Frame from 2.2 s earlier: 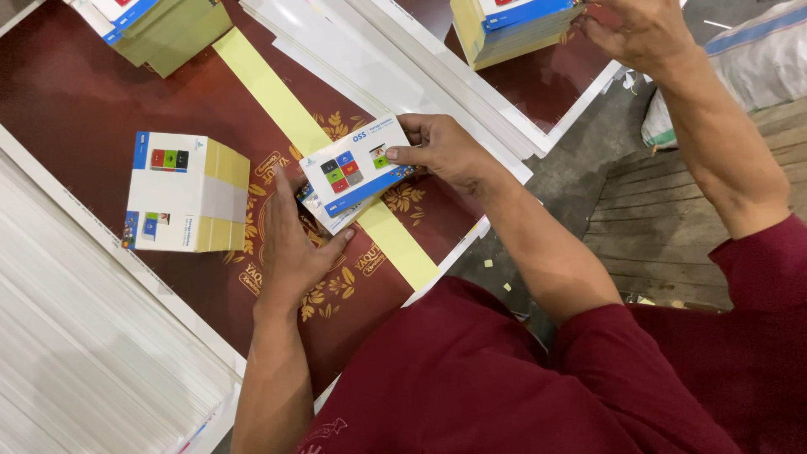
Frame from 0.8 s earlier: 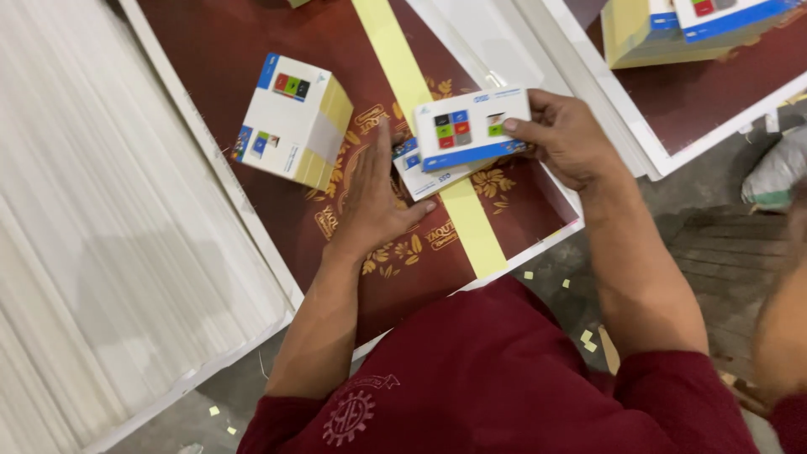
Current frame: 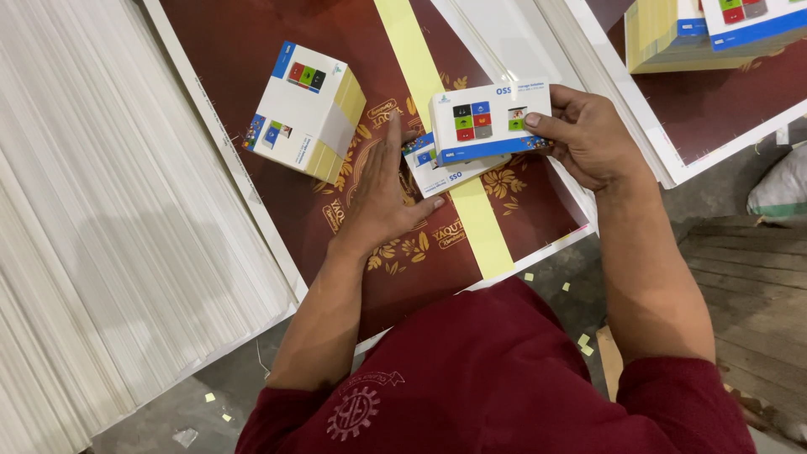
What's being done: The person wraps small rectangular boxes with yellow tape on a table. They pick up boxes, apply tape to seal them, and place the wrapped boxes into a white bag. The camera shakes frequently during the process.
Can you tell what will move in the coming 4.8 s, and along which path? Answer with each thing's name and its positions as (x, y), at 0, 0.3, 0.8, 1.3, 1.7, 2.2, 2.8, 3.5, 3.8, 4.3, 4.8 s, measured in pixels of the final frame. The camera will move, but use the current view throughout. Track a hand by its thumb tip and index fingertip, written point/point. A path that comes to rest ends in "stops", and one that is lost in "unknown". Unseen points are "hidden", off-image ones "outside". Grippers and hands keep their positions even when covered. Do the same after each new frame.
stack of white and blue printed cards: (492, 122) (487, 117) (485, 116) (485, 121) (499, 208) (508, 232) (466, 194) (454, 185) (442, 177) (426, 163) (465, 171)
left hand: (444, 207)/(391, 112) (444, 208)/(387, 112) (443, 208)/(388, 114) (447, 198)/(389, 114) (482, 239)/(452, 159) (492, 247)/(483, 231) (460, 200)/(456, 171) (445, 190)/(442, 169) (434, 180)/(436, 163) (415, 172)/(421, 157) (421, 184)/(426, 153)
right hand: (530, 117)/(523, 95) (525, 114)/(519, 89) (522, 112)/(516, 87) (522, 118)/(515, 86) (532, 205)/(512, 152) (511, 234)/(499, 152) (485, 208)/(490, 131) (475, 213)/(475, 153) (463, 213)/(466, 159) (454, 213)/(458, 165) (496, 186)/(504, 132)

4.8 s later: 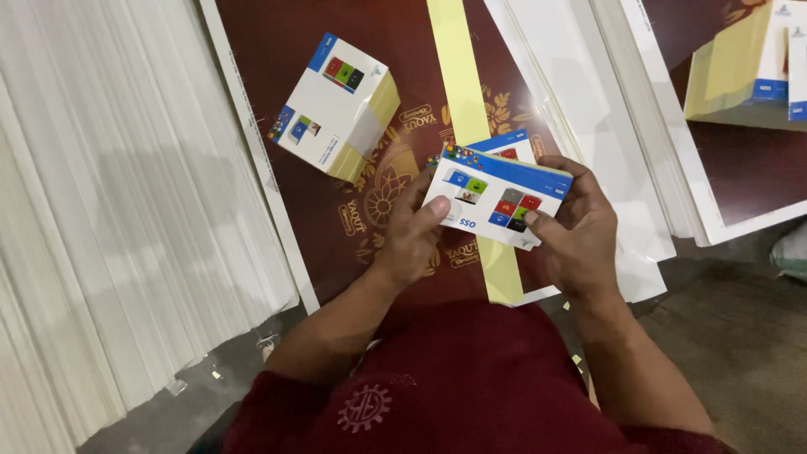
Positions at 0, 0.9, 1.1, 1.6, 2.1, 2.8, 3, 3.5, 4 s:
stack of white and blue printed cards: (497, 197) (540, 232) (519, 216) (462, 176) (454, 155) (461, 154) stops
left hand: (449, 203)/(459, 171) (500, 245)/(503, 220) (490, 229)/(485, 205) (432, 186)/(423, 170) (425, 161)/(408, 140) (412, 159)/(399, 137) stops
right hand: (526, 217)/(543, 163) (559, 240)/(592, 187) (562, 218)/(581, 169) (507, 169)/(513, 132) (498, 145)/(504, 115) (504, 144)/(513, 115) (504, 146)/(514, 117) (506, 147)/(515, 121) (505, 150)/(518, 126)

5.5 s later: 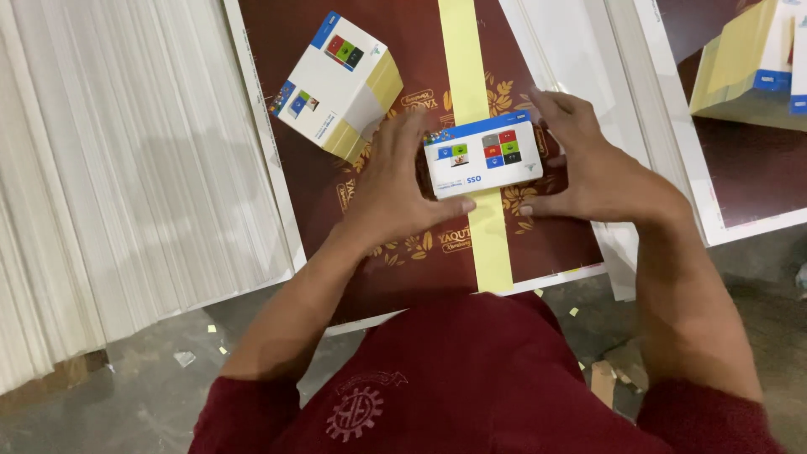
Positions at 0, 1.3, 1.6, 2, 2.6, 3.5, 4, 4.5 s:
left hand: (464, 210)/(418, 115) (466, 211)/(419, 101) (407, 141)/(419, 140) (420, 145)/(446, 146) (401, 172)/(398, 114) (405, 154)/(387, 87) (402, 150)/(381, 84) (410, 140)/(396, 79)
right hand: (526, 209)/(536, 83) (526, 192)/(540, 72) (561, 176)/(569, 106) (557, 187)/(557, 120) (581, 185)/(596, 112) (575, 199)/(596, 126) (575, 196)/(595, 125) (575, 191)/(591, 128)

